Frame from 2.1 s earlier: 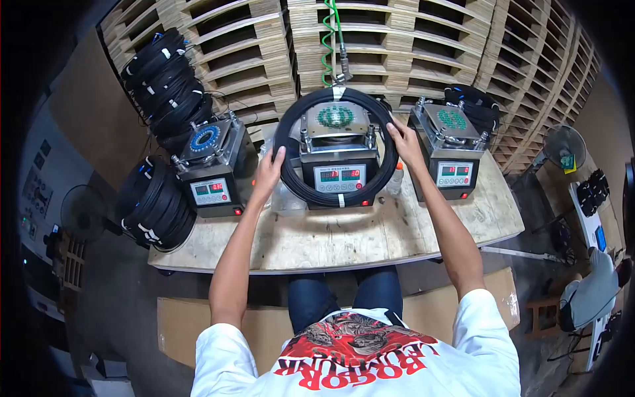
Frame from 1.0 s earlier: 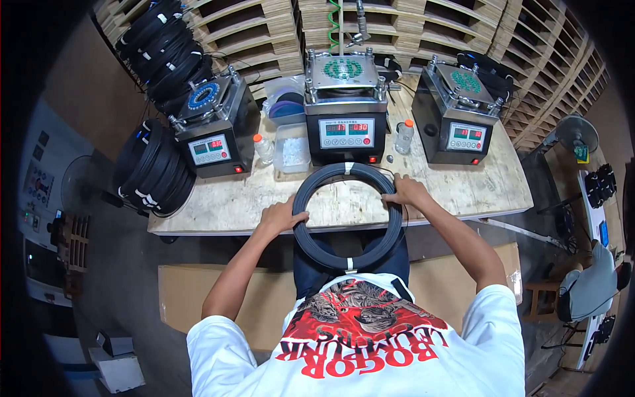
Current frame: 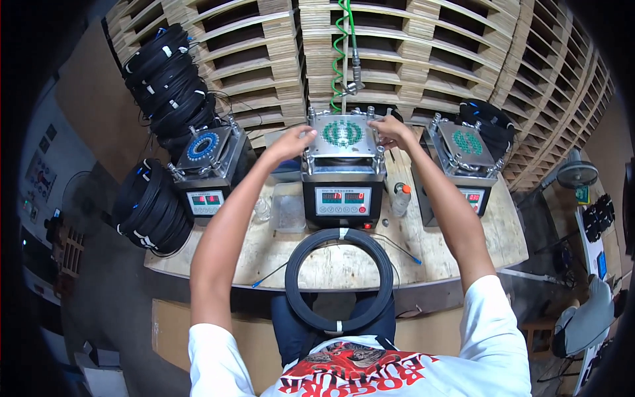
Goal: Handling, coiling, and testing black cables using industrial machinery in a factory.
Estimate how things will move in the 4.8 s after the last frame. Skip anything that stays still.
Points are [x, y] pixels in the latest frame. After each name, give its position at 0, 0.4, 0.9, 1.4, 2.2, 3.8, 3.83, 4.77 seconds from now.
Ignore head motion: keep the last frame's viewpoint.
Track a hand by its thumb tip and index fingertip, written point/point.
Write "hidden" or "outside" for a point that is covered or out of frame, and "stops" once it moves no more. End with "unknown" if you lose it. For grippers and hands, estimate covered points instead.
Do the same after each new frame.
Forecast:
square metal fixture plate with green sockets: [342, 135] [347, 121] [321, 109] [308, 101] stops
metal air gun with green hose: [355, 81] [355, 81] [355, 81] [355, 81] [357, 79] [362, 123] [361, 123] [339, 108]
left hand: [317, 133]/[314, 129] [329, 135]/[322, 128] [311, 129]/[307, 132] [292, 118]/[280, 115] [302, 124]/[295, 110] [299, 123]/[290, 116] [299, 123]/[290, 116] [297, 129]/[285, 116]
right hand: [365, 124]/[371, 130] [373, 102]/[373, 108] [336, 83]/[338, 87] [379, 120]/[373, 120] [350, 80]/[357, 70] [356, 127]/[364, 103] [354, 127]/[362, 103] [328, 119]/[333, 98]

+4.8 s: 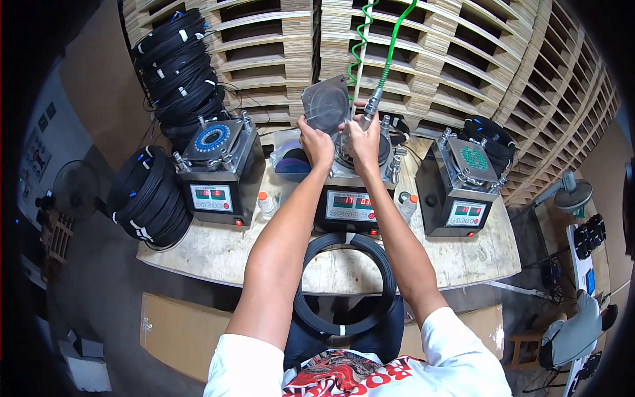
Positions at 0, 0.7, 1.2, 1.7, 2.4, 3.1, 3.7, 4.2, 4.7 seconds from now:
metal air gun with green hose: [367, 115] [372, 113] [397, 119] [436, 136] [434, 133] [432, 129] [431, 130] [428, 130] [415, 131]
left hand: [315, 131]/[304, 117] [321, 131]/[312, 116] [321, 132]/[316, 117] [332, 129]/[336, 120] [353, 158]/[360, 151] [355, 162]/[376, 156] [359, 165]/[378, 161] [354, 157]/[365, 150] [347, 144]/[354, 114]
right hand: [350, 124]/[357, 105] [360, 116]/[368, 103] [386, 116]/[392, 103] [419, 129]/[421, 117] [407, 129]/[412, 120] [406, 128]/[409, 119] [406, 129]/[410, 120] [404, 127]/[409, 118] [393, 128]/[392, 117]

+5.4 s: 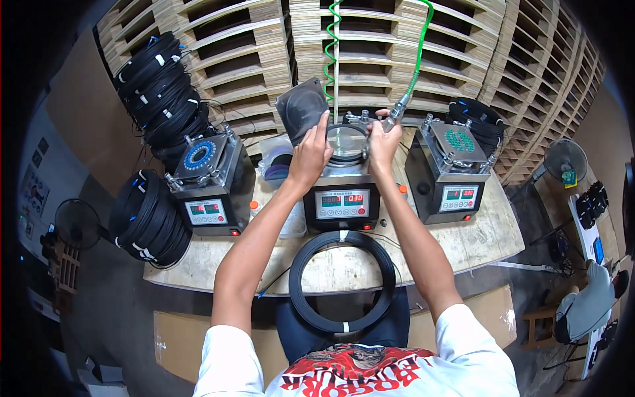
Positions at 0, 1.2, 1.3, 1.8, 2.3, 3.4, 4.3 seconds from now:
metal air gun with green hose: [389, 123] [407, 105] [398, 97] [366, 80] [356, 88] stops
clear bottle with orange cap: [402, 193] [402, 193] [402, 193] [402, 193] [402, 193] [403, 144] [337, 132]
left hand: [329, 146]/[326, 110] [348, 154]/[356, 146] [347, 154]/[355, 148] [346, 150]/[355, 146] [332, 132]/[343, 124] [292, 129]/[294, 121] [299, 132]/[295, 120]
right hand: [379, 122]/[381, 114] [394, 100]/[392, 91] [386, 92]/[384, 84] [356, 80]/[365, 77] [399, 127]/[392, 114] [400, 157]/[404, 141] [360, 132]/[345, 123]

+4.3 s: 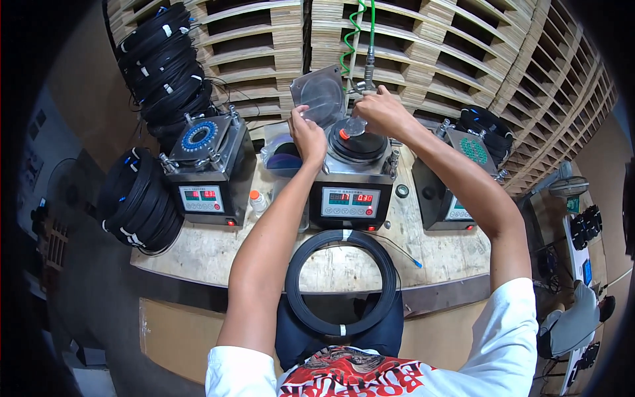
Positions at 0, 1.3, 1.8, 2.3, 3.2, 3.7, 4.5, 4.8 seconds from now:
square metal fixture plate with green sockets: [317, 96] [312, 98] [314, 96] [313, 97] [359, 113] [353, 125] [353, 135] [352, 134]
clear bottle with orange cap: [353, 127] [410, 148] [408, 207] stops
left hand: [307, 122]/[304, 108] [303, 127]/[299, 110] [301, 123]/[292, 112] [297, 126]/[293, 120] [350, 140]/[326, 115] [332, 110]/[311, 111] [318, 122]/[310, 126] [323, 159]/[301, 137]
right hand: [372, 129]/[358, 118] [402, 161]/[411, 145] [399, 210]/[413, 200] [347, 90]/[344, 83] [381, 107]/[390, 97] [378, 129]/[382, 117] [390, 143]/[385, 138] [390, 166]/[394, 150]

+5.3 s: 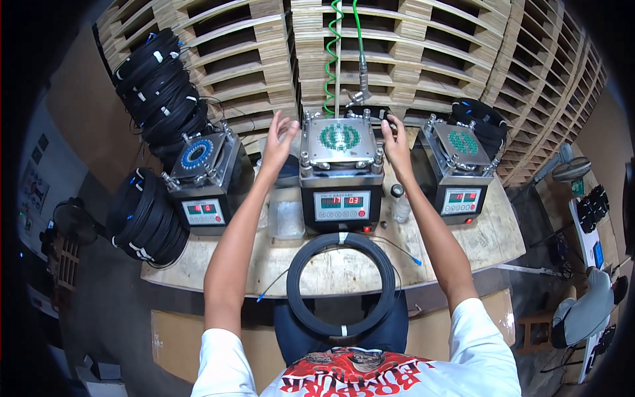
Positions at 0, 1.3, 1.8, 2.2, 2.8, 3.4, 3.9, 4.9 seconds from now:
black cable coil with blue connectors: [340, 285] [340, 285] [340, 285] [342, 283] [342, 282] [342, 281] [279, 280] [196, 189]
left hand: [297, 125]/[280, 113] [280, 158]/[277, 151] [292, 255]/[291, 251] [288, 260]/[290, 253] [288, 247]/[287, 244] [308, 256]/[291, 239] [244, 256]/[224, 250] [166, 164]/[158, 173]
right hand: [380, 124]/[385, 117] [387, 180]/[384, 173] [387, 239]/[385, 235] [369, 257]/[384, 246] [376, 261]/[383, 249] [375, 257]/[384, 245] [307, 239]/[321, 223] [215, 136]/[228, 139]

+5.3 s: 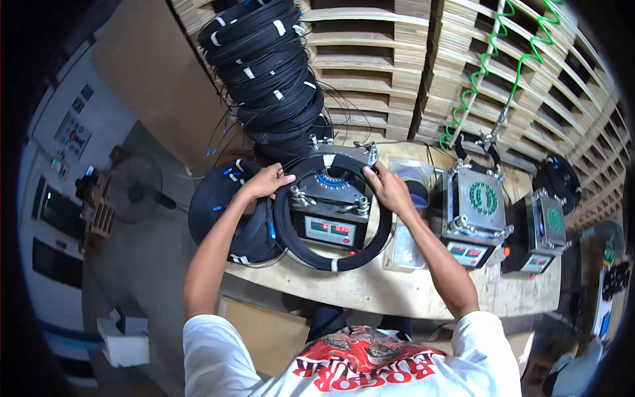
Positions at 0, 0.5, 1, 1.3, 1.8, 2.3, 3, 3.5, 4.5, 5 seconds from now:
left hand: [294, 176]/[281, 180] [286, 168]/[290, 171] [295, 134]/[304, 126] [273, 133]/[271, 128] [284, 129]/[284, 126] [309, 114]/[313, 114] [329, 132]/[335, 136] [336, 130]/[350, 125] [329, 138]/[328, 143] [329, 140]/[338, 136]
right hand: [367, 168]/[375, 171] [381, 185]/[390, 182] [380, 131]/[381, 131] [396, 137]/[408, 137] [390, 128]/[392, 137] [383, 120]/[372, 129] [361, 143]/[363, 145] [361, 153]/[360, 151] stops

